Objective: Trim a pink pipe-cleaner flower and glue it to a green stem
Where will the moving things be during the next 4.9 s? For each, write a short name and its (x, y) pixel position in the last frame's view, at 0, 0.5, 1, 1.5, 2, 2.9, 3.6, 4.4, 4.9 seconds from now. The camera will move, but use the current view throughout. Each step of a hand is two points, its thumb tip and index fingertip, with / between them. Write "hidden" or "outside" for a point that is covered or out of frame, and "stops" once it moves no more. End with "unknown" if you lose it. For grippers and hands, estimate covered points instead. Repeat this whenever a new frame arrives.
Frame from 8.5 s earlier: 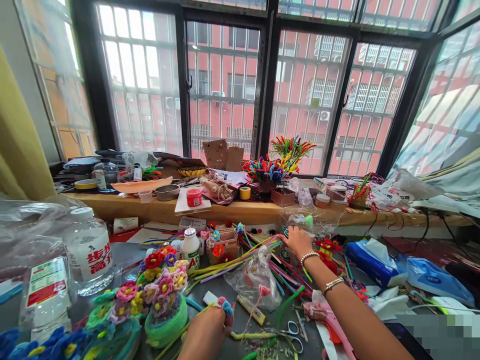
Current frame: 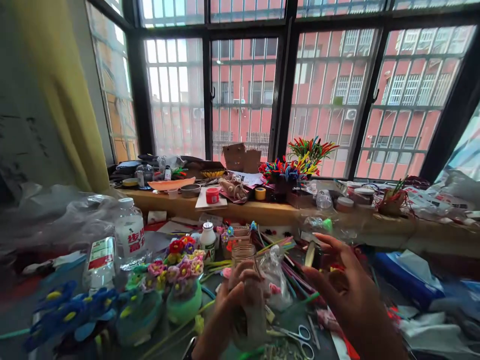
small clear glass bottle: (247, 290) (259, 299) (264, 306) (259, 301) (259, 299) (257, 295) (251, 288) (271, 259) (302, 245)
round black bottle lid: (313, 257) (272, 282) (277, 290) (268, 282) (268, 281) (264, 277) (261, 269) (292, 242) (303, 233)
left hand: (241, 279)/(253, 264) (272, 321)/(264, 280) (271, 343)/(270, 294) (269, 317)/(261, 280) (271, 327)/(266, 285) (257, 307)/(251, 275) (256, 298)/(248, 270) (257, 292)/(244, 261) (262, 307)/(260, 301)
right hand: (309, 265)/(314, 242) (275, 297)/(262, 269) (286, 315)/(264, 285) (275, 301)/(256, 275) (273, 302)/(256, 275) (258, 285)/(258, 265) (252, 262)/(261, 262) (278, 238)/(287, 240) (297, 230)/(308, 229)

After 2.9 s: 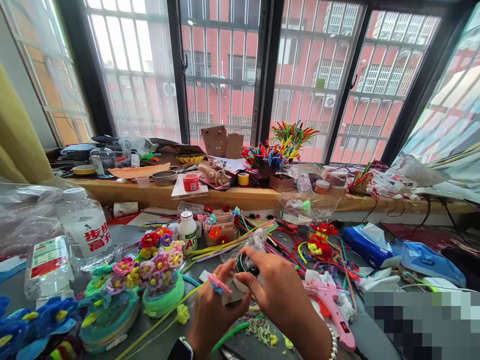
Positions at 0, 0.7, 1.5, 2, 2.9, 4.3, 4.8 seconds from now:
small silver scissors: (278, 310) (278, 310) (278, 310) (278, 310) (279, 310) (258, 311) (261, 319)
pink pipe-cleaner flower: (256, 273) (256, 273) (256, 273) (256, 273) (256, 273) (247, 249) (261, 257)
small clear glass bottle: (240, 282) (234, 276) (255, 245) (284, 228) (285, 232) stops
round black bottle lid: (247, 265) (244, 257) (274, 227) (284, 216) (286, 220) stops
left hand: (241, 291)/(234, 262) (239, 283)/(231, 258) (240, 278)/(226, 250) (245, 290)/(244, 284) (239, 276)/(237, 282) (248, 287)/(250, 295) (261, 298)/(258, 314)
right hand: (241, 273)/(240, 252) (234, 250)/(244, 249) (261, 224)/(270, 225) (279, 214)/(288, 212) (294, 311)/(287, 307) (268, 321)/(257, 322) (260, 330)/(261, 330)

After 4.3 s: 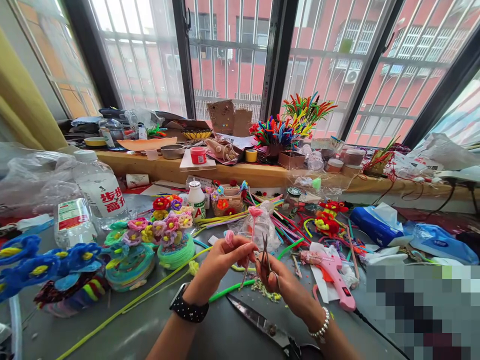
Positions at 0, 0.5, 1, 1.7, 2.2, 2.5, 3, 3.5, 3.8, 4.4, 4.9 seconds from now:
small silver scissors: (265, 262) (268, 269) (267, 269) (269, 276) (266, 267) (268, 270) (269, 271) (268, 267) (269, 270) (271, 267) (270, 259)
pink pipe-cleaner flower: (254, 214) (268, 221) (268, 224) (270, 223) (258, 222) (269, 221) (268, 222) (263, 219) (265, 223) (267, 222) (262, 218)
left hand: (254, 246)/(257, 254) (267, 256)/(264, 270) (268, 258)/(263, 271) (269, 259)/(257, 268) (269, 260)/(256, 266) (268, 258)/(256, 264) (269, 264)/(259, 267) (268, 264)/(259, 269) (270, 265)/(260, 271) (270, 263)/(260, 270) (269, 260)/(261, 267)
right hand: (273, 275)/(261, 277) (265, 281)/(265, 284) (267, 282)/(257, 290) (269, 288)/(260, 292) (257, 277)/(271, 291) (266, 281)/(261, 291) (261, 280)/(267, 291) (260, 277)/(270, 288) (266, 279)/(260, 289) (265, 278)/(265, 290) (263, 270)/(276, 285)

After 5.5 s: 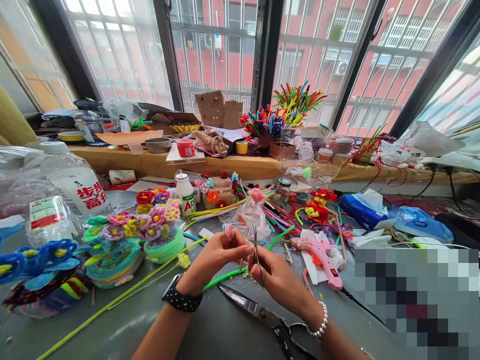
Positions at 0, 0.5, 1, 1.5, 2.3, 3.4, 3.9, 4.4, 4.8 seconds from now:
pink pipe-cleaner flower: (257, 198) (251, 199) (263, 198) (250, 195) (265, 199) (273, 200) (266, 196) (251, 200) (262, 200)
left hand: (256, 249)/(244, 253) (262, 254)/(249, 256) (261, 248)/(248, 254) (256, 246)/(244, 252) (256, 248)/(241, 255) (256, 252)/(248, 256) (256, 251)/(250, 256) (261, 258)/(249, 261) (259, 259)/(248, 261)
right hand: (252, 267)/(253, 275) (250, 264)/(252, 273) (257, 264)/(250, 273) (252, 261)/(273, 271) (258, 270)/(268, 274) (259, 269)/(261, 281) (256, 271)/(261, 278) (260, 260)/(263, 273) (268, 258)/(261, 273)

